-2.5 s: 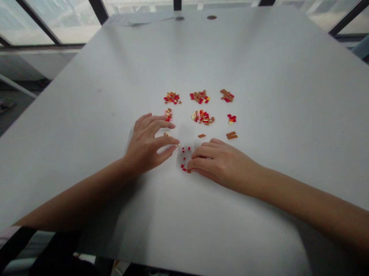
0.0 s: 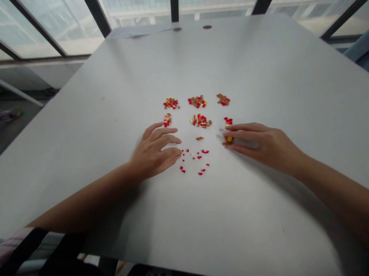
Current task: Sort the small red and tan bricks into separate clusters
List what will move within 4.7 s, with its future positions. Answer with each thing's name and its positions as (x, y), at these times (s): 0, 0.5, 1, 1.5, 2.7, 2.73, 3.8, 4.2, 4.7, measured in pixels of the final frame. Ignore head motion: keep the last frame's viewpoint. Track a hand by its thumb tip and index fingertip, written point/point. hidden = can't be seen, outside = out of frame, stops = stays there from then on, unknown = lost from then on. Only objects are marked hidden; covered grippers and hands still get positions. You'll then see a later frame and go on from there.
yellow brick: (229, 139) (235, 138) (238, 141) (239, 139) (233, 132) stops
left hand: (178, 153)/(180, 154) (178, 154)/(180, 154) (179, 153)/(180, 154) (179, 154)/(180, 153) (180, 150)/(180, 148) (181, 151)/(181, 149) (173, 147)/(173, 149) (171, 146)/(172, 147) (171, 141)/(173, 144)
right hand: (231, 145)/(222, 136) (235, 138)/(226, 138) (239, 141)/(240, 141) (238, 140)/(237, 133) (232, 141)/(229, 141) (231, 142)/(227, 142) (201, 152)/(200, 154) (193, 150)/(190, 151) (197, 142)/(190, 146)

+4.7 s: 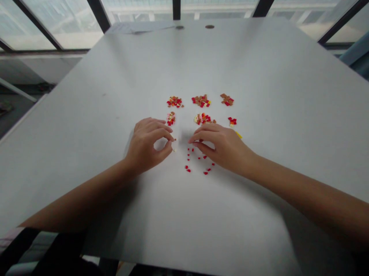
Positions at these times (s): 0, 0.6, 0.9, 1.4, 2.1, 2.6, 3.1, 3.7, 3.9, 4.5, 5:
red brick: (205, 150) (205, 150) (205, 150) (205, 150) (205, 150) (205, 150) (230, 145) hidden hidden hidden hidden
left hand: (170, 140)/(172, 143) (174, 148)/(173, 151) stops
right hand: (195, 142)/(188, 145) (209, 147)/(200, 150) (208, 151)/(201, 150) (212, 148)/(203, 149) (211, 149)/(206, 150) (204, 150)/(204, 153) (228, 144)/(230, 147) (212, 152)/(207, 150) (208, 150)/(205, 154) (203, 153)/(198, 154) (202, 154)/(200, 155)

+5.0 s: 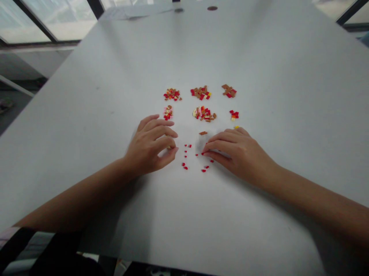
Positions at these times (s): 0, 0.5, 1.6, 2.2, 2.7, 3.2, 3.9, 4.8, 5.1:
red brick: (203, 153) (198, 154) (198, 154) hidden hidden hidden hidden (227, 134) (241, 139)
tiny red brick: (186, 156) (186, 156) (186, 156) (186, 156) (185, 155) (186, 147) stops
right hand: (206, 151)/(203, 153) (201, 141)/(201, 143) (195, 140)/(193, 142) (196, 151)/(193, 154) (187, 153)/(185, 155) (191, 145)/(188, 149) (194, 142)/(192, 144) (226, 133)/(227, 135) (239, 138)/(242, 139)

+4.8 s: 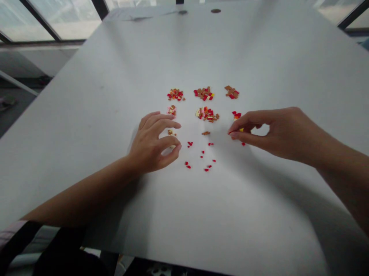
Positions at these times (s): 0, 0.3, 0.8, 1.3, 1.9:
red brick: (231, 133) (243, 139) (246, 144) (247, 145) hidden
right hand: (229, 133)/(230, 135) (241, 138)/(244, 140) (245, 143)/(244, 143) (243, 146)/(243, 147) (223, 153)/(215, 155)

